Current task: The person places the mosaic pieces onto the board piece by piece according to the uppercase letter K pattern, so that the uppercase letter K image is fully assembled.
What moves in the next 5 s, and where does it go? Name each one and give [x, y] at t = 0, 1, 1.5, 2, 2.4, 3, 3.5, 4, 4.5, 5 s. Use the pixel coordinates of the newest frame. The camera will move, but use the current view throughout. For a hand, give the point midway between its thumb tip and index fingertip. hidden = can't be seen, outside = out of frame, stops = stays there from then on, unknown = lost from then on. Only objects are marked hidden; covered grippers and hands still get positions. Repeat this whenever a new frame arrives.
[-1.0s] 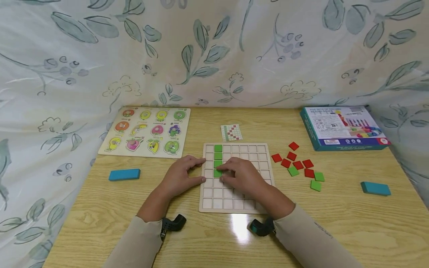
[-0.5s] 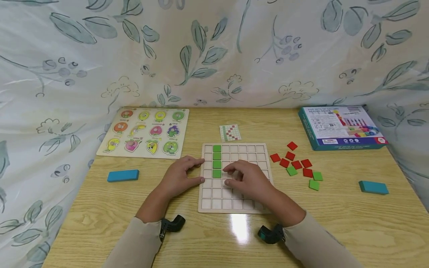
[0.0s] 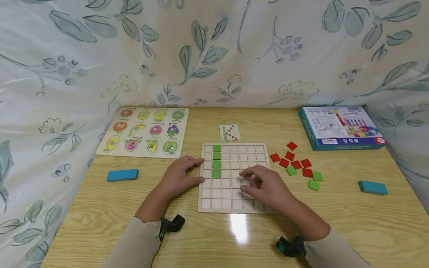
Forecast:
green square tile: [314, 185] [314, 185] [314, 185] [316, 186] [317, 185] [316, 188] [313, 187] [307, 184] [293, 180] [277, 177]
right hand: [242, 183] [284, 184] [303, 184] [315, 186] [319, 186] [317, 190] [315, 190] [308, 186] [294, 183] [279, 179]

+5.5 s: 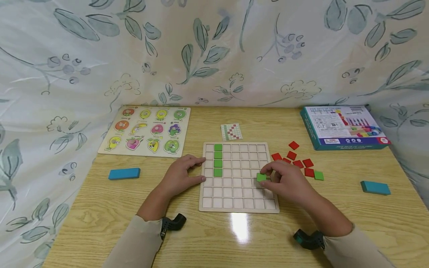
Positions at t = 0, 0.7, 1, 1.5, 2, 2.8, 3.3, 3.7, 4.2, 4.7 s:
green square tile: [261, 177] [235, 179] [226, 181] [218, 182] stops
right hand: [262, 180] [236, 183] [226, 184] [218, 185] [218, 184] [218, 186] [218, 186] [218, 184] [220, 185] [230, 184]

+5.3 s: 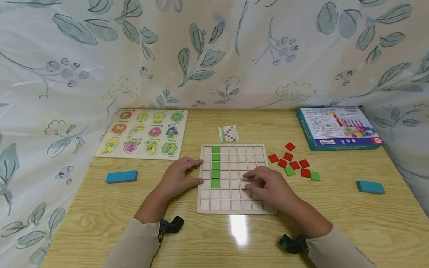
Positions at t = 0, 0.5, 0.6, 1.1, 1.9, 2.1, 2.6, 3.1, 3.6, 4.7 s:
green square tile: [315, 176] [315, 176] [315, 176] [315, 176] [315, 175] [315, 176] [314, 176] [305, 176] [278, 179] [224, 193]
right hand: [246, 183] [269, 181] [275, 180] [297, 176] [313, 176] [314, 177] [314, 178] [304, 178] [278, 181] [223, 196]

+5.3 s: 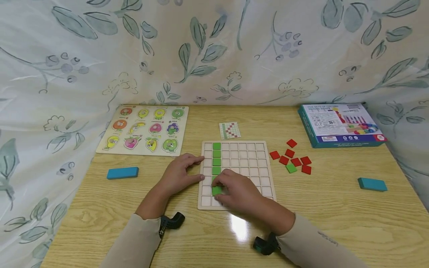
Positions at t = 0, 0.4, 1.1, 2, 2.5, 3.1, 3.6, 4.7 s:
right hand: [215, 194] [215, 193] [215, 193] [227, 189] [248, 181] [284, 170] [293, 169] [292, 172]

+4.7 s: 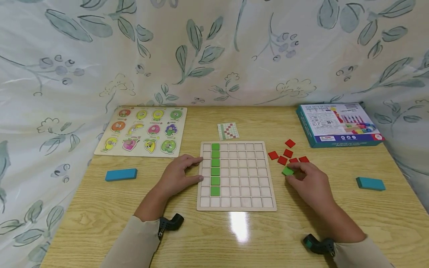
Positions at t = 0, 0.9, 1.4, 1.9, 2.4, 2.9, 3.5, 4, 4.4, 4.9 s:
green square tile: [288, 171] [255, 180] [235, 191] [219, 200] [216, 200] stops
right hand: [290, 172] [257, 181] [236, 193] [220, 202] [217, 202] [216, 202] [216, 203] [216, 204] stops

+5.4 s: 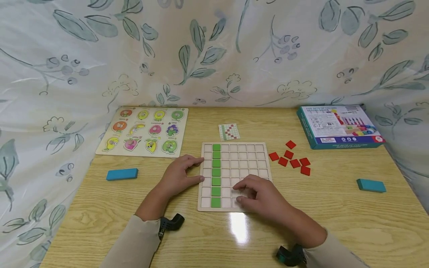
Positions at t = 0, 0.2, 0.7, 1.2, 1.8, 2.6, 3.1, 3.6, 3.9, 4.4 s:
red square tile: [305, 170] [305, 170] [305, 170] [305, 170] [305, 170] [305, 171] [302, 171] [288, 159] [274, 153] [258, 148]
right hand: [237, 196] [245, 192] [269, 184] [293, 176] [308, 170] [308, 173] [305, 173] [290, 161] [277, 156] [259, 149]

